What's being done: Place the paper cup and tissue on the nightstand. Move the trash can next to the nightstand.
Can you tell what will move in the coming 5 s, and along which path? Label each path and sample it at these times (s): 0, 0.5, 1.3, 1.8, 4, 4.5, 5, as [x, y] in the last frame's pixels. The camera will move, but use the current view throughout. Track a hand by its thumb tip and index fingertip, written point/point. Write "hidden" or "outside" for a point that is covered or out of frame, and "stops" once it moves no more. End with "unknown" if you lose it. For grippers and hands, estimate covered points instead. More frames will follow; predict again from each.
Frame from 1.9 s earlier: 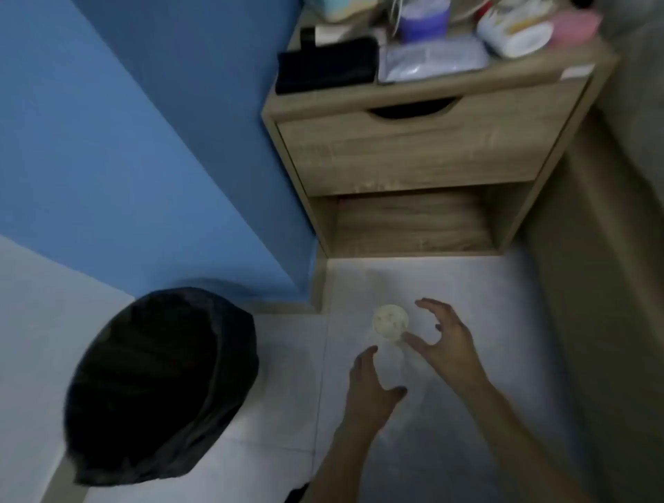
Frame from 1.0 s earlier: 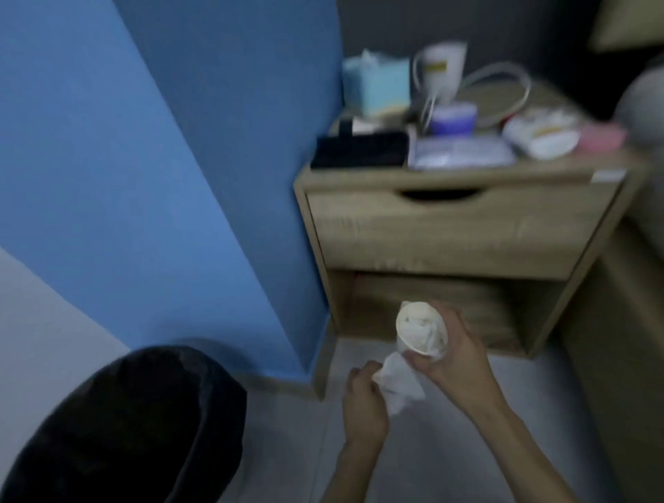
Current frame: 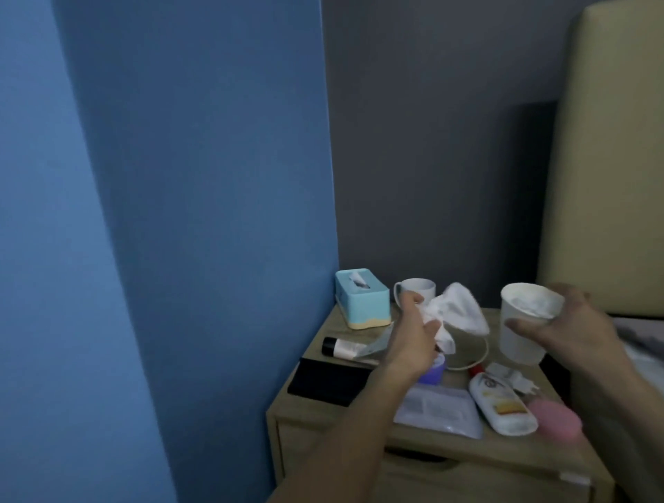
white paper cup: [527, 322] [501, 314] [491, 317] [481, 314] [488, 313] stops
crumpled white tissue: [456, 312] [466, 335] [458, 320] [459, 307] [449, 320] stops
left hand: [435, 319]/[429, 303] [453, 326]/[446, 314] [438, 317]/[439, 310] [462, 309]/[455, 294] unknown
right hand: [507, 320]/[546, 288] [490, 313]/[520, 287] [481, 316]/[505, 292] [472, 317]/[495, 284] unknown

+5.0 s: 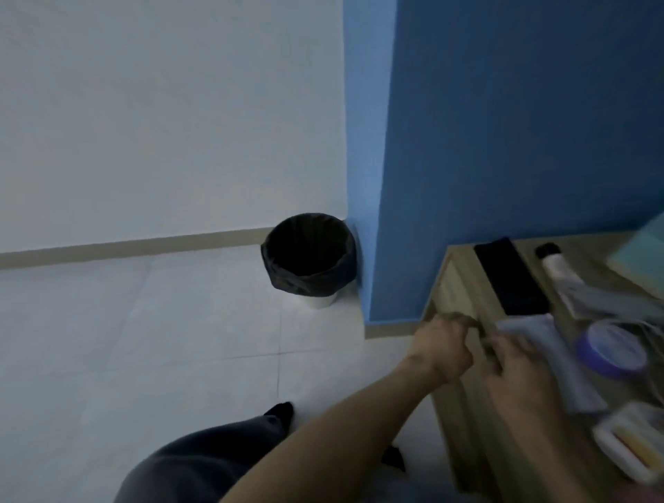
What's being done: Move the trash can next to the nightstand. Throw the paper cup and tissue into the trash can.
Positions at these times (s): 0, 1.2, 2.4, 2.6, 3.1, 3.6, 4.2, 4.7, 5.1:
white paper cup: outside outside outside outside outside outside outside outside [462, 283]
crumpled white tissue: outside outside outside outside outside outside outside outside [415, 274]
trash can with black liner: [309, 256] [307, 270] [333, 420] [325, 425] [375, 435] stops
left hand: [438, 333]/[448, 313] [297, 310]/[280, 310] [315, 486]/[294, 465] [311, 474]/[284, 480] [470, 370]/[458, 332] outside outside outside [398, 285]/[404, 285]
right hand: [481, 360]/[470, 345] [324, 307]/[322, 303] [353, 478]/[368, 481] [364, 465]/[372, 474] [517, 383]/[519, 372] outside outside outside [443, 301]/[472, 258]

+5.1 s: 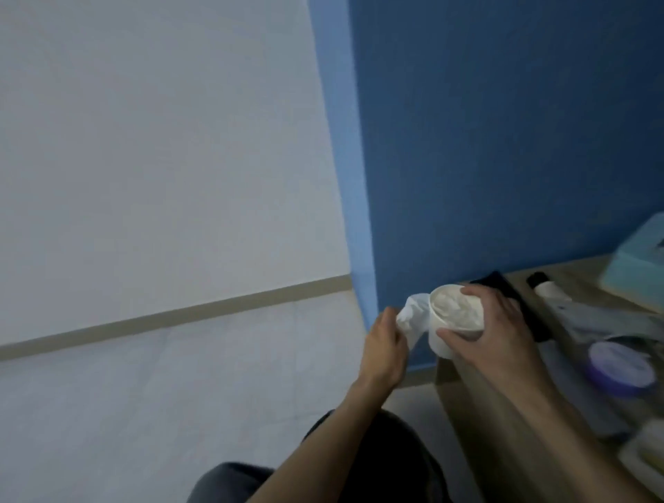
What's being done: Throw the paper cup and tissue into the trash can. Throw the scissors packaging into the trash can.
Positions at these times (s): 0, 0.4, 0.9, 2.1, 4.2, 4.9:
white paper cup: [454, 318] [362, 447] hidden hidden hidden hidden
crumpled white tissue: [414, 316] [345, 465] [352, 480] hidden hidden hidden
trash can with black liner: [389, 456] [389, 456] [389, 456] [389, 456] [389, 456] [359, 488]
scissors packaging card: [602, 320] [602, 320] [602, 320] [602, 320] [454, 336] [360, 461]
left hand: [398, 328]/[404, 328] [334, 476]/[328, 462] [360, 494]/[340, 457] [646, 451]/[606, 386] [452, 351]/[457, 344] [342, 493]/[348, 474]
right hand: [440, 337]/[459, 294] [354, 455]/[360, 415] [355, 478]/[373, 428] outside [499, 399]/[499, 365] [402, 488]/[412, 455]

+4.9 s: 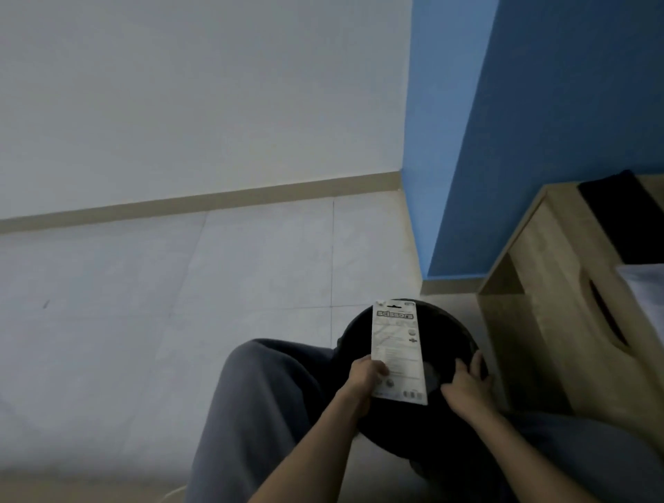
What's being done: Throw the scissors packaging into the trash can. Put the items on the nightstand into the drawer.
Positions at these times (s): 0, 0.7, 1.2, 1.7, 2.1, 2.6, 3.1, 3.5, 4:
trash can with black liner: [415, 379] [405, 376] [388, 346] [366, 257] [373, 238] stops
scissors packaging card: [398, 351] [387, 244] stops
wooden drawer: [581, 316] [581, 316] [581, 316] [581, 316] [581, 316] [581, 316] [581, 316] [581, 316] [625, 366]
left hand: [388, 376]/[395, 362] [370, 384]/[370, 368] [331, 366]/[335, 358] [339, 276]/[349, 277] [358, 262]/[369, 261] [398, 267]/[409, 269] [621, 301]/[623, 300] [662, 384]/[631, 351] [627, 348]/[625, 344]
right hand: [447, 381]/[459, 354] [459, 400]/[467, 399] [442, 364]/[439, 362] [407, 265]/[396, 274] [402, 259]/[396, 264] [456, 250]/[441, 256] outside outside outside

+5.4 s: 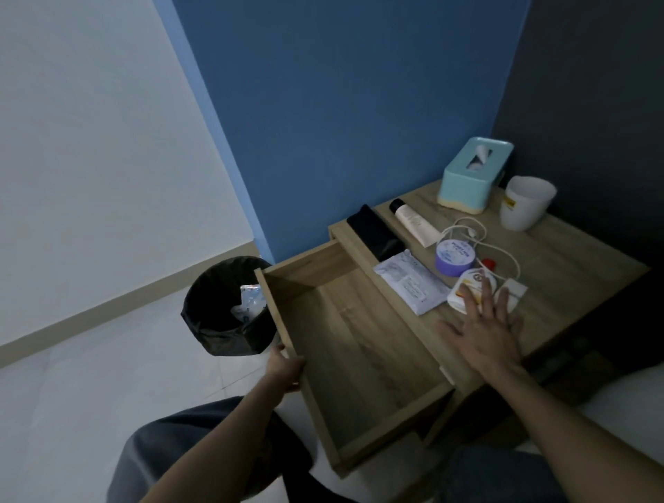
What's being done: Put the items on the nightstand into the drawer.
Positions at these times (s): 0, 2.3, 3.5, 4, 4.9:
wooden drawer: [348, 358] [337, 332] stops
round purple jar: [454, 257] [386, 398] hidden [393, 400] [393, 400]
black pouch: [375, 232] [375, 232] [364, 237] [316, 314] [332, 330]
cream tube with black cap: [415, 223] [415, 223] [390, 233] [337, 302] [354, 334]
left hand: [309, 358]/[287, 345] [364, 356]/[348, 334] [386, 258]/[375, 239] [350, 329]/[316, 315] [434, 283]/[428, 253]
right hand: [439, 319]/[463, 284] [367, 360]/[362, 342] [385, 256]/[403, 242] [338, 330]/[356, 312] [455, 274]/[455, 258]

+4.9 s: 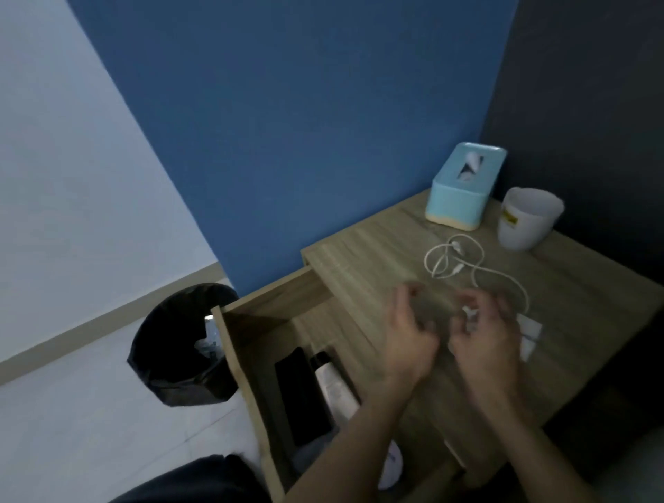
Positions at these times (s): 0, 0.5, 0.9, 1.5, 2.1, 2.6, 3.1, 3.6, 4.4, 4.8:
white bottle with red cap: [469, 317] [479, 321] [388, 323] [287, 348] [282, 349] stops
white charger plug: [527, 336] [515, 336] [447, 308] [319, 331] [319, 335] [318, 339] [318, 339] [318, 339] [318, 339] hidden
round pink container: [490, 389] [490, 389] hidden hidden hidden hidden [502, 377] [453, 385] [371, 449] [328, 482]
left hand: [436, 327]/[425, 288] [503, 348]/[466, 308] [413, 341]/[373, 324] [310, 343]/[266, 346] [297, 324]/[274, 313] [452, 350]/[444, 316] [465, 322]/[471, 297] [433, 326]/[437, 302] unknown
right hand: [460, 316]/[459, 295] [490, 329]/[510, 328] [418, 323]/[432, 290] [312, 340]/[313, 327] [307, 322]/[305, 303] [461, 353]/[481, 332] [481, 378]/[501, 346] [441, 408]/[451, 369] unknown

